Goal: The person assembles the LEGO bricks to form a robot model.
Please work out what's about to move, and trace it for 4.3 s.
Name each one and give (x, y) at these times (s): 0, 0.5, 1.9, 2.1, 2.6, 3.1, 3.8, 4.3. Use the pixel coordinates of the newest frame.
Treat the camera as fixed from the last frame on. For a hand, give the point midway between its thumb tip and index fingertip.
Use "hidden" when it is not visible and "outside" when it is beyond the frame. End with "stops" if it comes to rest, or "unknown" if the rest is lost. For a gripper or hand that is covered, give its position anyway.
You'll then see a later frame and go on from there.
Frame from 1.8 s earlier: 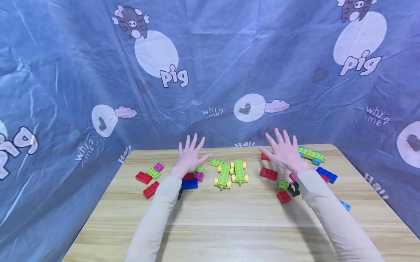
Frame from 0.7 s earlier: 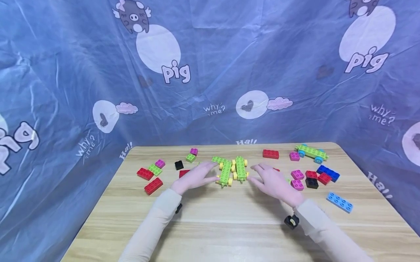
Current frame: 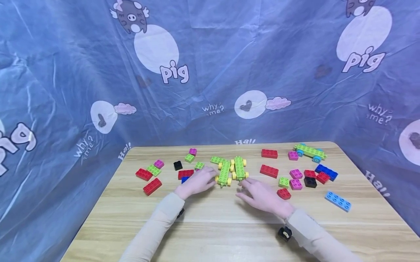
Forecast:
green car base with yellow wheels: (224, 173) (225, 178) (225, 182) (225, 183) (224, 187) (224, 188) (224, 194) (226, 196)
left hand: (221, 181) (222, 186) (225, 184) (225, 184) (223, 188) (223, 190) (223, 196) (225, 198)
right hand: (242, 193) (239, 194) (236, 195) (236, 195) (237, 197) (237, 200) (238, 203) (237, 196)

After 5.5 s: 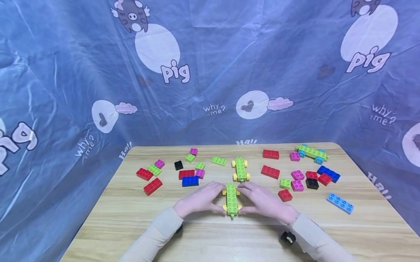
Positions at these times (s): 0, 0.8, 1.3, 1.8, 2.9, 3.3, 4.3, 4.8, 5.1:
magenta square brick: (200, 173) (200, 173) (200, 173) hidden hidden (209, 181) (211, 184) stops
left hand: (231, 203) (230, 200) (230, 200) (219, 184) stops

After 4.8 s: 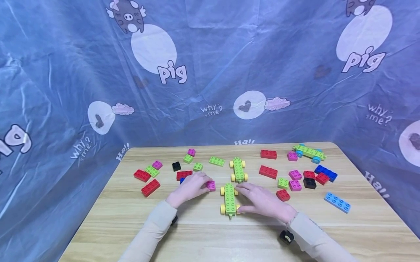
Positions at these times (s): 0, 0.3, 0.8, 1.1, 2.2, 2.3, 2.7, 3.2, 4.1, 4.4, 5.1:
magenta square brick: (211, 186) (212, 185) (216, 187) (219, 188) (226, 190) (226, 190) (227, 189) stops
left hand: (214, 187) (216, 187) (220, 188) (223, 189) (230, 192) (230, 192) (231, 191) stops

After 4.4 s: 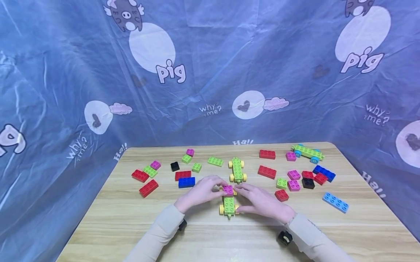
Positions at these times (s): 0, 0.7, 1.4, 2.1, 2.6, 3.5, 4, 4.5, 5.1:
left hand: (232, 192) (233, 192) (233, 192) (232, 193) (233, 193) (231, 193) (231, 193) (229, 183) (222, 168)

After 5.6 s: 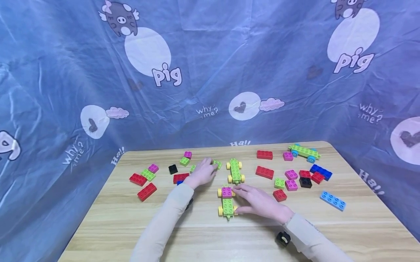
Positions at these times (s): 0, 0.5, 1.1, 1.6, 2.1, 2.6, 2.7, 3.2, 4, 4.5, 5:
flat green rectangular plate: (216, 164) (214, 174) (211, 180) (211, 181) (211, 182) (211, 183) (211, 183) (211, 181) (214, 184) (220, 189) (224, 191)
left hand: (221, 170) (217, 179) (213, 187) (215, 181) (215, 183) (215, 184) (215, 185) (215, 181) (219, 185) (225, 190) (229, 192)

